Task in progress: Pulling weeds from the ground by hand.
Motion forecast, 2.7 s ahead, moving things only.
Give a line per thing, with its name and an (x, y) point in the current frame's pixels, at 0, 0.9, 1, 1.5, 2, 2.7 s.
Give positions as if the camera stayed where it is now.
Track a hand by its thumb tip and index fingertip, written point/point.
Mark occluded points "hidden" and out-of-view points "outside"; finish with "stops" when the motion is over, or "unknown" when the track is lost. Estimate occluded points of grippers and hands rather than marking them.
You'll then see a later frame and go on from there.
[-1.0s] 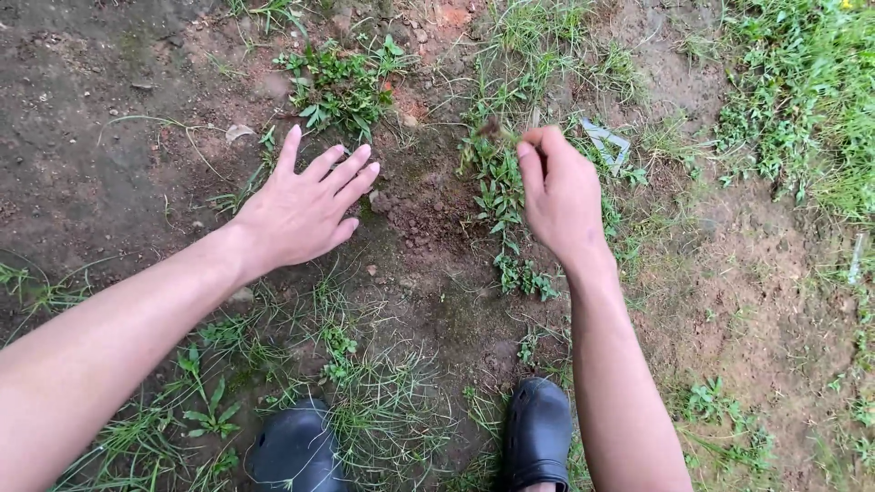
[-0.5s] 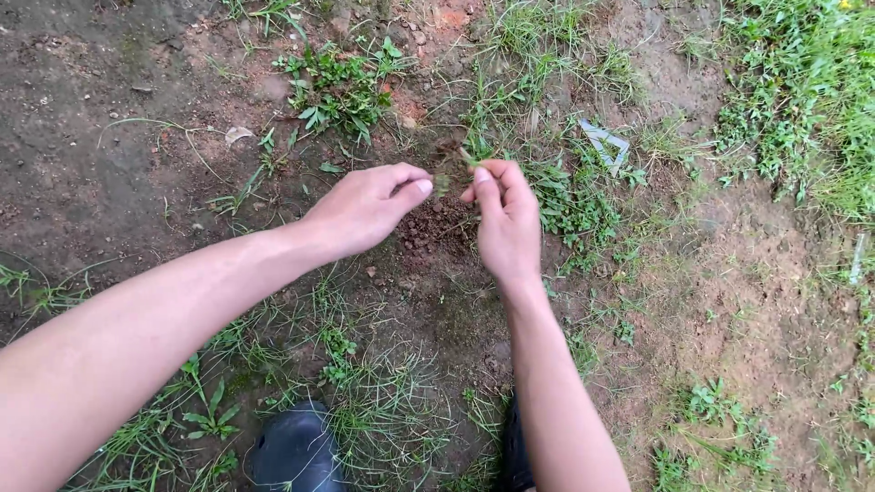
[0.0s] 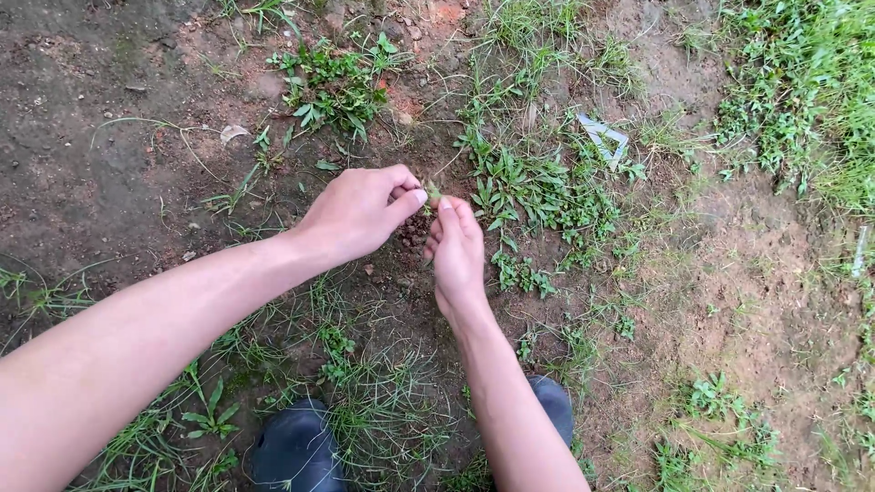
small weed tuft with soil-covered roots: (431, 193) (473, 144) (503, 76) (458, 195) (487, 114) (461, 192)
left hand: (420, 196)/(414, 196) (386, 204)/(370, 203) (374, 199)/(344, 203) (333, 184)/(345, 148) (347, 202)/(358, 151) (346, 210)/(357, 162)
right hand: (446, 201)/(431, 205) (485, 153)/(482, 170) (523, 95)/(523, 112) (463, 190)/(466, 198) (503, 123)/(508, 129) (470, 189)/(476, 190)

